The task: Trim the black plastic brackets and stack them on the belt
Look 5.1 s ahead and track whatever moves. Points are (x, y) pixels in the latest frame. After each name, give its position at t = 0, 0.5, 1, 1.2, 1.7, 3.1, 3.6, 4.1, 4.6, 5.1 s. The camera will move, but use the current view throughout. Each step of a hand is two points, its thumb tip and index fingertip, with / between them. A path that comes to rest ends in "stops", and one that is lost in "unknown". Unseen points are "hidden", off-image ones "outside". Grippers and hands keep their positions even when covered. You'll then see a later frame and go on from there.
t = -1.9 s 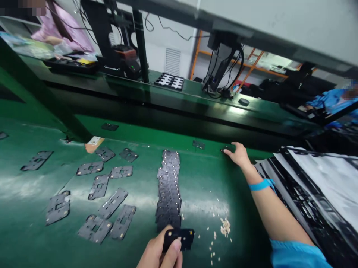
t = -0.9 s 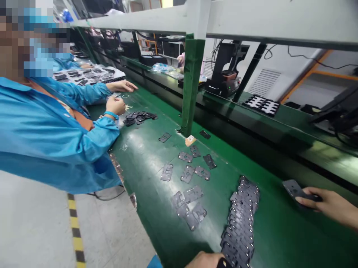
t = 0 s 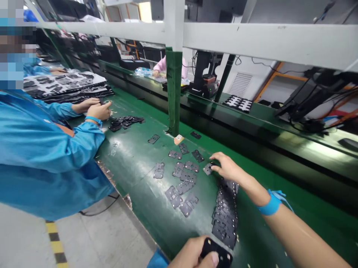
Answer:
black plastic bracket: (216, 253) (234, 249) (243, 266) (243, 267) (243, 267) outside outside outside outside outside
left hand: (222, 253)/(218, 259) (234, 240)/(230, 253) (238, 241)/outside (237, 243)/outside (234, 244)/outside (256, 263)/outside (249, 266)/outside (247, 250)/outside (240, 248)/outside (239, 250)/outside
right hand: (211, 165)/(209, 160) (242, 259)/(238, 260) outside/(243, 259) outside/(241, 260) outside outside/(263, 263) outside outside/(252, 261) outside/(251, 259) outside/(250, 258)

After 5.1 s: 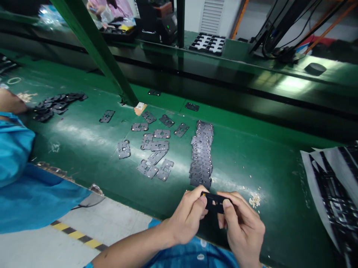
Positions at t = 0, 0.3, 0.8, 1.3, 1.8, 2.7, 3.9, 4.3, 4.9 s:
black plastic bracket: (216, 203) (214, 202) (207, 206) (208, 201) (206, 199) (201, 188) (205, 186) stops
black plastic bracket: (192, 106) (192, 106) (192, 106) (192, 106) (192, 106) (192, 106) (230, 104) hidden outside
left hand: (207, 194)/(204, 209) (206, 192)/(203, 208) (203, 190)/(199, 207) (204, 193)/(199, 207) (200, 188)/(195, 205) (194, 187)/(196, 188) unknown
right hand: (225, 200)/(218, 195) (224, 202)/(216, 197) (219, 215)/(212, 203) (220, 202)/(213, 195) (217, 202)/(209, 197) (225, 181)/(223, 174) (222, 110)/(224, 107) (274, 202)/(252, 198) (254, 217)/(260, 215)

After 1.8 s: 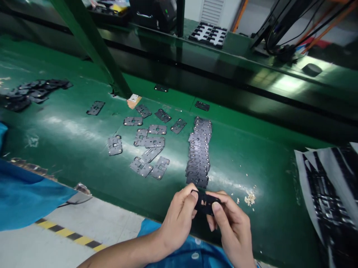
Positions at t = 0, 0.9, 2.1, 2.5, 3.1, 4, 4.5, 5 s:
black plastic bracket: (205, 203) (199, 189) (206, 189) stops
black plastic bracket: (202, 106) (202, 106) (228, 102) (291, 222) (279, 245) (257, 219) (244, 210) (244, 218)
left hand: (197, 189)/(192, 206) (191, 186)/(192, 187) unknown
right hand: (215, 202)/(207, 197) (224, 181)/(221, 173) (222, 107)/(224, 104) (277, 206)/(254, 202) (253, 218)/(260, 218) (250, 210)/(244, 213) (260, 202)/(264, 190) (237, 216)/(228, 221)

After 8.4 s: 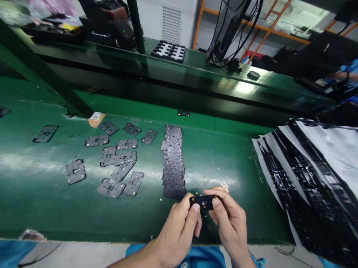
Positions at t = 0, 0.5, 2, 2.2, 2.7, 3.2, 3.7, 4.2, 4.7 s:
black plastic bracket: (205, 203) (203, 205) (191, 208) (190, 210) (189, 206) (180, 206) (174, 194) stops
bunch of black plastic brackets: (111, 188) (111, 188) (111, 188) (111, 188) (111, 188) (111, 188) (111, 187) (95, 186) (78, 172)
left hand: (199, 203)/(200, 220) (197, 205)/(197, 223) (182, 196)/(179, 216) (181, 196)/(176, 215) (178, 200)/(179, 216) (169, 197)/(168, 214) (114, 194)/(113, 179) (99, 189)/(91, 187) (87, 182)/(80, 166)
right hand: (215, 197)/(204, 196) (213, 197)/(202, 197) (200, 209)/(191, 204) (197, 214)/(188, 205) (195, 199)/(188, 199) (185, 200)/(180, 198) (171, 187)/(177, 171) (132, 174)/(115, 151) (121, 169)/(120, 163)

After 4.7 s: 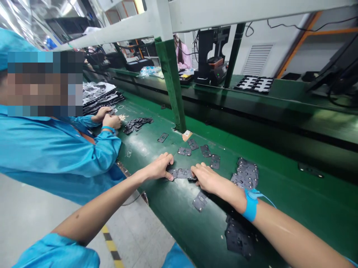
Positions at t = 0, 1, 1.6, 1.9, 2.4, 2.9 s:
bunch of black plastic brackets: (170, 170) (187, 173) (234, 144) (240, 141) (235, 138) (239, 140)
bunch of black plastic brackets: (192, 175) (298, 151) (287, 156) (296, 158) (295, 156) (295, 155)
left hand: (172, 179)/(172, 166) (185, 175)/(188, 170) (246, 142)/(242, 141) (247, 136)/(246, 133) (239, 133)/(238, 129) (240, 142)/(242, 137)
right hand: (193, 182)/(193, 176) (287, 146)/(290, 142) (279, 155)/(281, 151) (291, 153)/(292, 149) (291, 155)/(293, 151) (285, 151)/(287, 147)

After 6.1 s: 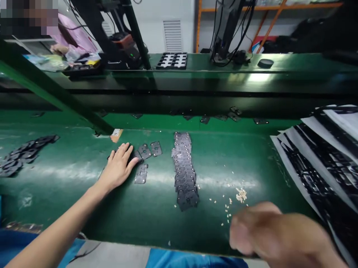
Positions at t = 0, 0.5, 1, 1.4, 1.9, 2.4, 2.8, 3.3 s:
black plastic bracket: (156, 148) (156, 147) (151, 160) (192, 211) (201, 212) (205, 212) (211, 217) (224, 224)
left hand: (136, 157)/(134, 147) (159, 152)/(159, 143) (160, 161)/(156, 161) (192, 211)/(194, 216) (203, 217)/(201, 224) (205, 219)/(201, 232) (206, 226)/(205, 234) (219, 233)/(214, 244)

